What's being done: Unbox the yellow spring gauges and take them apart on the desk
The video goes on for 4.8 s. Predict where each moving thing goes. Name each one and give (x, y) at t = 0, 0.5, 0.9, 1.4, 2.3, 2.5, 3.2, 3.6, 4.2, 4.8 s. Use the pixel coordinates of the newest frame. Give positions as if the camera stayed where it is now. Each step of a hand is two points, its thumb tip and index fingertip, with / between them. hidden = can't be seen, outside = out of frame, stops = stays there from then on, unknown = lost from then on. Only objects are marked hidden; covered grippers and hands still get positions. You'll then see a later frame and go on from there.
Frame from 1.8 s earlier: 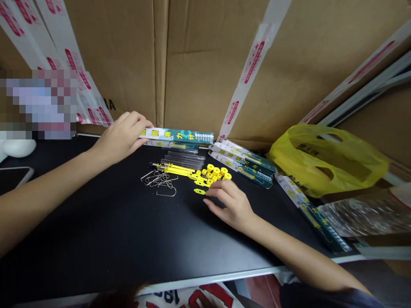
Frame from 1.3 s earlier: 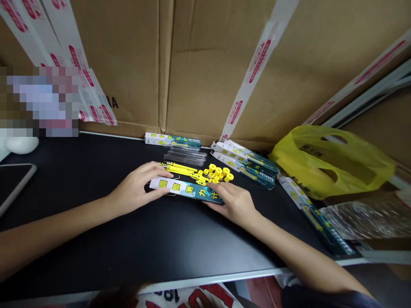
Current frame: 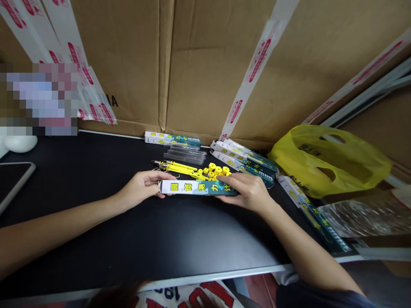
long white and teal gauge box: (200, 187) (202, 182) (203, 179) (203, 179) (201, 186) (200, 191) (215, 180) (235, 182) (237, 182) (202, 170)
yellow spring gauge with clear tube: hidden hidden hidden hidden hidden hidden hidden hidden (167, 208) (152, 174)
left hand: (165, 188)/(175, 180) (163, 180)/(166, 171) (159, 182)/(162, 177) (162, 179)/(166, 176) (162, 187)/(174, 187) (160, 194)/(180, 193) (172, 193)/(180, 188) (175, 196)/(185, 197) (177, 195)/(178, 201) (160, 166)/(160, 169)
right hand: (218, 193)/(217, 180) (218, 192)/(217, 177) (219, 190)/(218, 176) (218, 191)/(219, 176) (217, 195)/(216, 180) (217, 198)/(215, 183) (250, 178)/(247, 160) (288, 172)/(263, 161) (291, 165)/(265, 150) (232, 181)/(237, 168)

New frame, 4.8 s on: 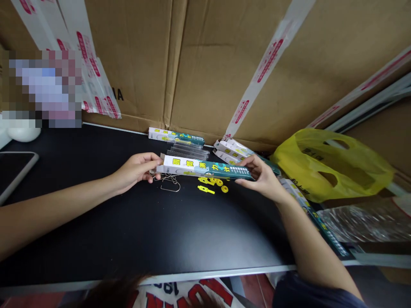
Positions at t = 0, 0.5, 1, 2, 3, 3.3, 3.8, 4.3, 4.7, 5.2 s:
long white and teal gauge box: (205, 169) (208, 165) (209, 163) (256, 148) (247, 153) (246, 151) (247, 151) (249, 154) stops
yellow spring gauge with clear tube: (156, 169) (167, 155) (163, 153) (166, 147) (182, 176) (182, 178) (182, 178) (185, 185) (186, 181) (182, 199)
small yellow screw cap: hidden hidden hidden (194, 154) (210, 193) (210, 194) (211, 196) (213, 204) (217, 188) (213, 198)
left hand: (164, 162)/(163, 165) (152, 148)/(151, 151) (150, 144)/(146, 142) (144, 140)/(144, 136) (165, 163)/(164, 160) (166, 165)/(165, 160) (167, 166)/(166, 161) (171, 171)/(168, 167) (171, 172)/(163, 175) (176, 206)/(181, 197)
right hand: (236, 181)/(241, 168) (230, 180)/(228, 168) (232, 177)/(231, 164) (274, 161)/(275, 155) (242, 165)/(241, 157) (246, 161)/(247, 155) (247, 163)/(252, 156) (212, 196)/(209, 193) (216, 190)/(222, 201) (212, 194)/(222, 207)

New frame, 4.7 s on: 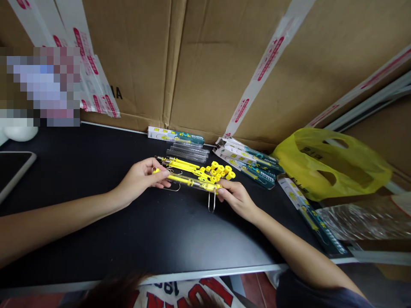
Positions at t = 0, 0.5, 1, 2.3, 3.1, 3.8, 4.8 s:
yellow spring gauge with clear tube: (186, 181) (183, 198) (182, 201) (168, 203) (167, 201) stops
small yellow screw cap: (217, 187) (214, 197) (216, 198) (200, 209) (199, 205) stops
left hand: (171, 172)/(163, 174) (176, 206)/(181, 196) (176, 203)/(184, 199) (169, 201)/(189, 202) (176, 207)/(187, 197) stops
right hand: (216, 189)/(222, 200) (213, 194)/(222, 206) (219, 201)/(217, 202) (199, 216)/(201, 213) (199, 211)/(200, 208) (198, 211)/(198, 203) (198, 211)/(198, 203)

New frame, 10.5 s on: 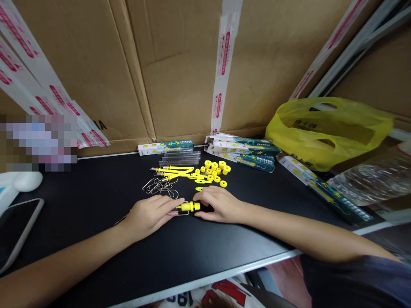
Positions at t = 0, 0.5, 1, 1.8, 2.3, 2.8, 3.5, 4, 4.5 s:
small yellow screw cap: (197, 206) (197, 206) (197, 206) (198, 206) (199, 207) (198, 205) (201, 205) (221, 178) (217, 180)
right hand: (196, 215)/(195, 202) (197, 213)/(195, 205) (197, 212)/(197, 207) (197, 213)/(197, 205) (199, 210)/(197, 208) (197, 211)/(198, 207) (200, 211)/(200, 208) (224, 181)/(219, 178) (215, 186)/(214, 182)

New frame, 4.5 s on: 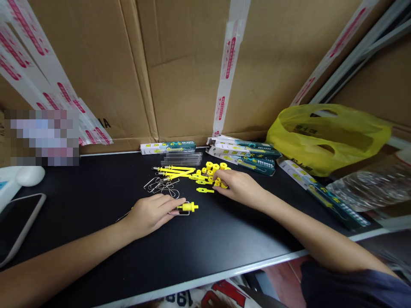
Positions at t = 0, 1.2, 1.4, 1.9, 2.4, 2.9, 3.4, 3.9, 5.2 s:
left hand: (175, 213)/(185, 201) (170, 205)/(183, 195) (168, 204)/(182, 194) (171, 206)/(188, 196) (169, 207)/(187, 198) (172, 209)/(186, 196) (172, 210)/(184, 196) (175, 209)/(173, 209) (171, 210)/(170, 209)
right hand: (216, 187)/(215, 183) (196, 207)/(201, 211) (194, 213)/(189, 206) (193, 216)/(196, 216) (195, 218)/(198, 220) (197, 208)/(200, 209) (184, 207)/(185, 208) (183, 204)/(177, 206) (180, 203)/(178, 207)

